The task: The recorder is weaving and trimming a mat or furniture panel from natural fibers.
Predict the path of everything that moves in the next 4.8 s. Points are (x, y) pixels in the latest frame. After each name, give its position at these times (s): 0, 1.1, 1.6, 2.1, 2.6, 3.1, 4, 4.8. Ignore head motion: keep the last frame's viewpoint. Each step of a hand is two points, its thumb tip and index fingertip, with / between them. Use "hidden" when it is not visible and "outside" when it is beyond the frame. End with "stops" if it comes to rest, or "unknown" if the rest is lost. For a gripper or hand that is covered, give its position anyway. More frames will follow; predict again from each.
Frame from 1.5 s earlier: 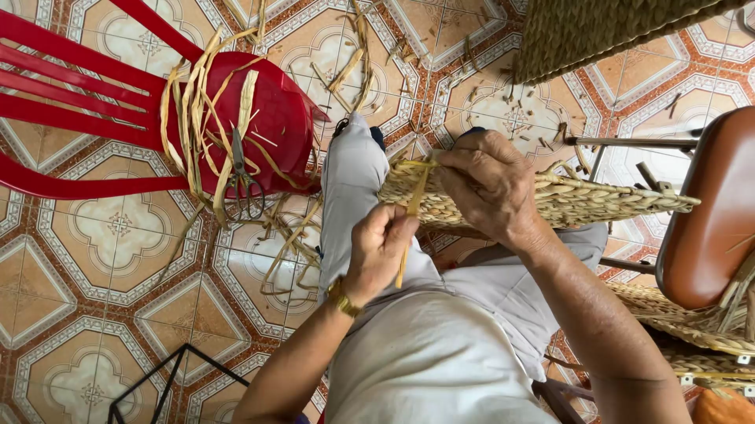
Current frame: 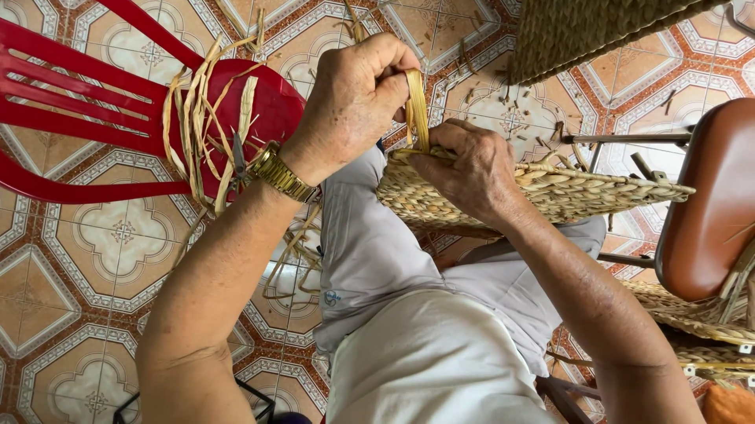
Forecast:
yellow fiber weaving strand: (416, 106) (426, 122) (423, 123) (411, 224) (412, 187) (410, 161) (407, 114) (417, 129)
left hand: (411, 74)/(412, 75) (403, 136)/(403, 97) (405, 164)/(404, 155) (398, 302)/(389, 291) (407, 206)/(384, 179) (383, 105)/(397, 108) (398, 87)/(403, 92) (405, 127)/(403, 115)
right hand: (415, 163)/(426, 152) (425, 158)/(433, 146) (431, 150)/(437, 144) (434, 146)/(440, 144) (433, 167)/(433, 160) (418, 176)/(419, 155) (415, 167)/(415, 148) (419, 164)/(421, 146)

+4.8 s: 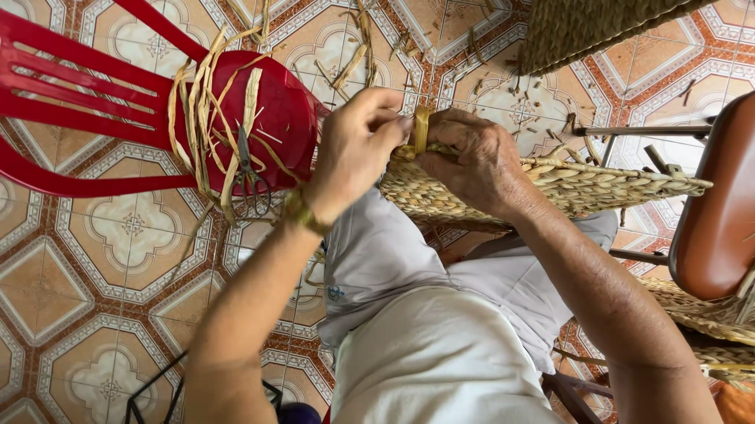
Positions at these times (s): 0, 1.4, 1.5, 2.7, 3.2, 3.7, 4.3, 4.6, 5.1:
yellow fiber weaving strand: (421, 127) (399, 119) (398, 117) (405, 137) (411, 202) (416, 191) (395, 125) (398, 131) (389, 133)
left hand: (408, 125)/(407, 113) (383, 79)/(384, 72) (375, 83)/(380, 72) (400, 171)/(397, 160) (410, 254)/(404, 256) (415, 194)/(413, 179) (385, 105)/(385, 85) (382, 116)/(398, 108) (381, 122)/(383, 113)
right hand: (423, 162)/(425, 145) (416, 162)/(424, 140) (418, 160)/(428, 129) (413, 173)/(412, 151) (418, 150)/(422, 143) (420, 147)/(417, 137) (418, 168)/(417, 145) (416, 164)/(421, 147) (415, 165)/(421, 137)

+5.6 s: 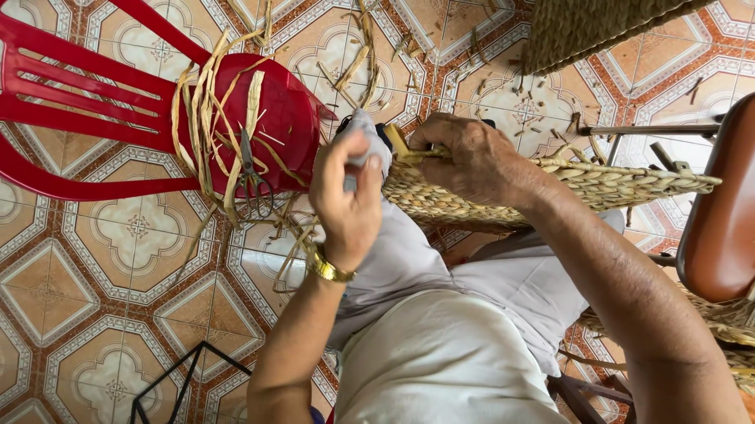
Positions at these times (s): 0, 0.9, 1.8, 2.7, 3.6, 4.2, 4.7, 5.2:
woven fiber panel: (560, 188) (550, 190) (588, 193) (599, 193) (539, 190) (551, 199) stops
yellow fiber weaving strand: (398, 143) (420, 186) (437, 176) (448, 208) (435, 180) (448, 186) (447, 182) (458, 177)
metal scissors: (250, 174) (250, 174) (250, 174) (250, 174) (240, 187) (255, 178) stops
left hand: (373, 154)/(361, 136) (441, 229)/(433, 230) (425, 170)/(433, 147) (453, 180)/(457, 145) (254, 214)/(249, 206) (267, 196)/(259, 189) (263, 208)/(239, 200) (265, 197)/(251, 200)
right hand: (421, 169)/(416, 148) (418, 178)/(415, 136) (463, 178)/(493, 171) (488, 173)/(495, 148) (453, 206)/(470, 182) (451, 225)/(462, 208) (454, 224)/(461, 206) (467, 220)/(474, 204)

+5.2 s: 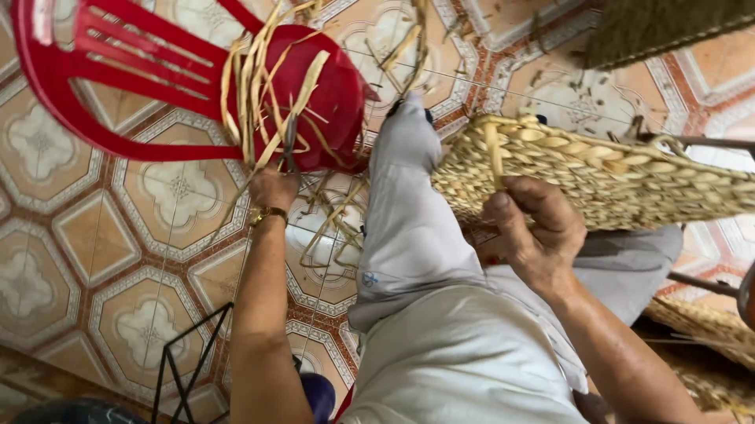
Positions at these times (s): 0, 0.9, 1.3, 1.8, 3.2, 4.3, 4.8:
woven fiber panel: (578, 177) (578, 177) (578, 177) (578, 177) (588, 181) (616, 194) (598, 205)
yellow fiber weaving strand: (494, 155) (493, 164) (496, 175) (495, 178) hidden hidden hidden
metal scissors: (288, 153) (326, 182) (427, 203) (438, 191) (596, 121) (589, 149) (563, 159)
left hand: (295, 171)/(281, 173) (332, 218)/(344, 193) (415, 247)/(442, 216) (430, 228)/(452, 204) (555, 139)/(581, 101) (561, 179)/(591, 126) (547, 192)/(573, 139)
right hand: (500, 201)/(509, 186) (498, 212)/(504, 199) (502, 226)/(508, 212) (496, 227)/(500, 216) (607, 175)/(633, 149) outside (726, 193)/(682, 208)

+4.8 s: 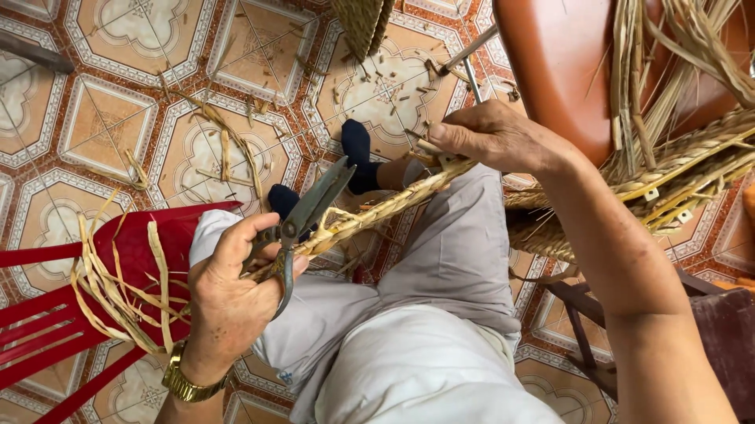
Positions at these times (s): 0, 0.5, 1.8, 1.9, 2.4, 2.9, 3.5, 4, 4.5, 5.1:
woven fiber panel: (372, 214) (349, 207) (331, 188) (325, 194) (292, 168) (228, 161) (312, 208) (305, 207) (305, 216) (295, 228)
metal scissors: (291, 228) (279, 190) (154, 163) (109, 218) (83, 217) outside (370, 137) (391, 266) (392, 265) (375, 279)
left hand: (303, 262)/(275, 217) (287, 222)/(260, 184) (188, 179)/(139, 172) (169, 219)/(101, 210) (142, 210)/(103, 206) (122, 87)/(49, 57) (376, 160)/(357, 133) (381, 289)/(373, 277) (381, 296)/(372, 283) (367, 315)/(356, 302)
right hand: (434, 136)/(446, 147) (418, 168)/(417, 109) (455, 42)/(442, 29) (454, 102)/(452, 49) (418, 70)/(416, 83) (517, 155)/(473, 103) (464, 232)/(443, 240) (454, 155)/(462, 143) (454, 169)/(447, 154) (431, 192)/(418, 180)

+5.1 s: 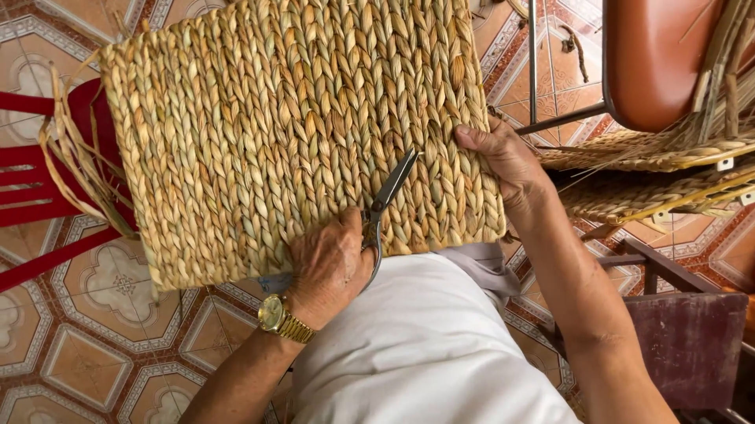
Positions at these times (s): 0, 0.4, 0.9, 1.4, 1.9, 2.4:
woven fiber panel: (301, 135) (299, 142) (300, 148) (301, 149) (304, 149) (330, 137)
metal scissors: (376, 211) (372, 232) (377, 237) (388, 226) (383, 227) (211, 260)
left hand: (360, 246)/(351, 230) (373, 265)/(354, 260) (375, 273)/(356, 271) (381, 265)/(373, 267) (378, 260)/(365, 249) (241, 278)/(219, 275)
right hand: (459, 128)/(447, 115) (451, 138)/(440, 126) (447, 144)/(437, 127) (443, 150)/(435, 131) (448, 149)/(438, 129) (478, 93)/(487, 69)

